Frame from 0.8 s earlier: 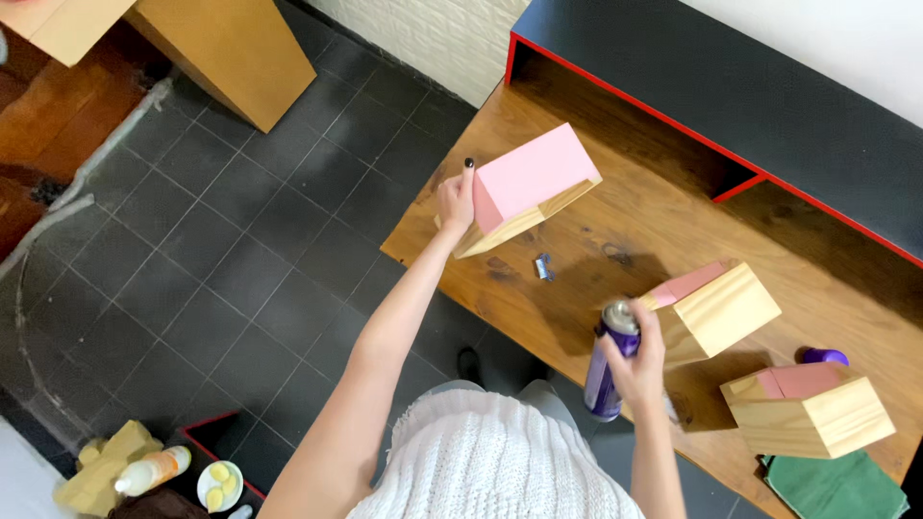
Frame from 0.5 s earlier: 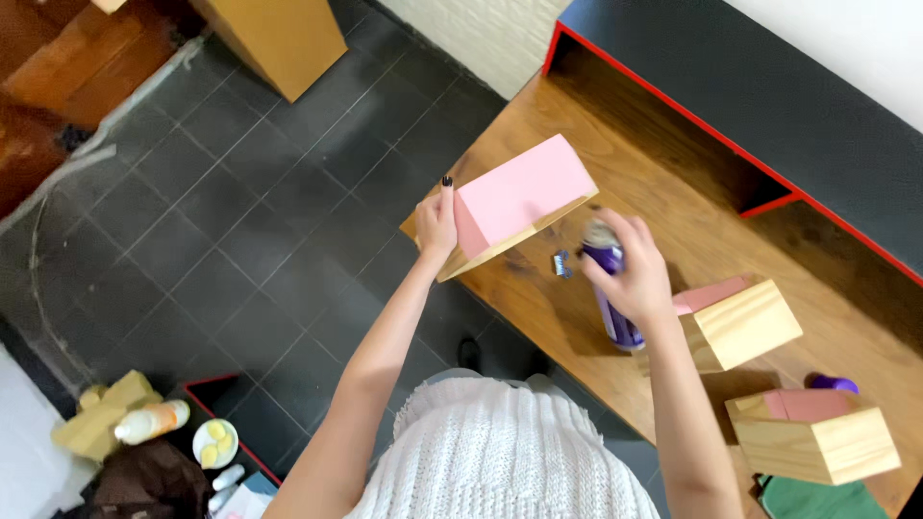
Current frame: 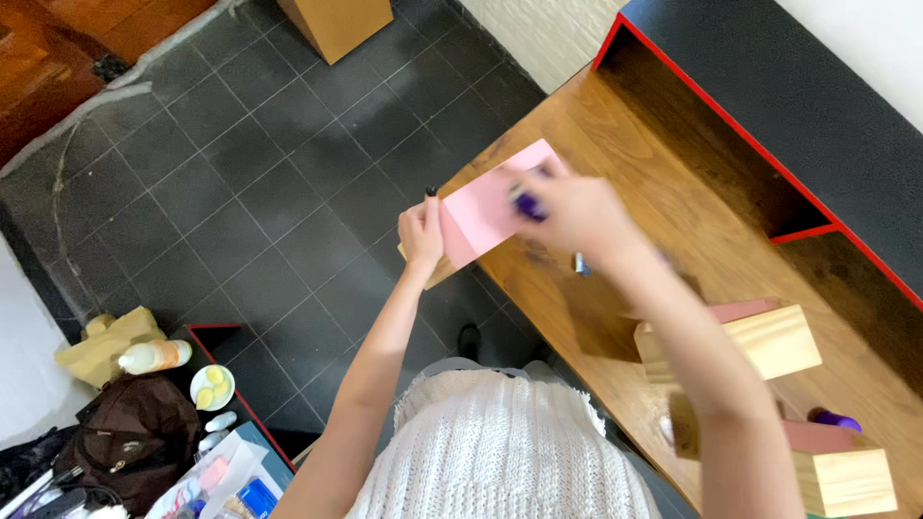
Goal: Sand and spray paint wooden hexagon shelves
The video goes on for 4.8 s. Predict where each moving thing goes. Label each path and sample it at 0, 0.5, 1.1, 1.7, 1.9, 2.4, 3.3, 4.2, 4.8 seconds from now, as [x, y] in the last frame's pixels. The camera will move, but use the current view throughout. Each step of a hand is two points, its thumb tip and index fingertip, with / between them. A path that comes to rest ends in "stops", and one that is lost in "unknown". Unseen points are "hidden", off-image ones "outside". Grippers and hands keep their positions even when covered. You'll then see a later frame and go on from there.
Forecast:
pink and wood hexagon shelf: [487, 211] [501, 202] [441, 260] [434, 258] [413, 254] [408, 219] [431, 142] [472, 180] [473, 209]
purple spray can: [555, 219] [531, 257] [633, 248] [589, 249] [602, 286] [584, 261] [499, 296] [488, 313] [560, 194]
left hand: [429, 196]/[440, 230] [421, 206]/[430, 238] [393, 203]/[407, 222] [375, 237]/[389, 256] [364, 247]/[379, 266] [361, 224]/[378, 244] [394, 220]/[405, 236] [362, 204]/[397, 211] [372, 219]/[412, 233]
right hand: [517, 227]/[502, 173] [479, 271]/[452, 231] [582, 239]/[554, 189] [541, 250]/[513, 194] [561, 288]/[534, 235] [548, 256]/[545, 198] [479, 306]/[485, 284] [450, 318]/[429, 291] [530, 165]/[532, 113]

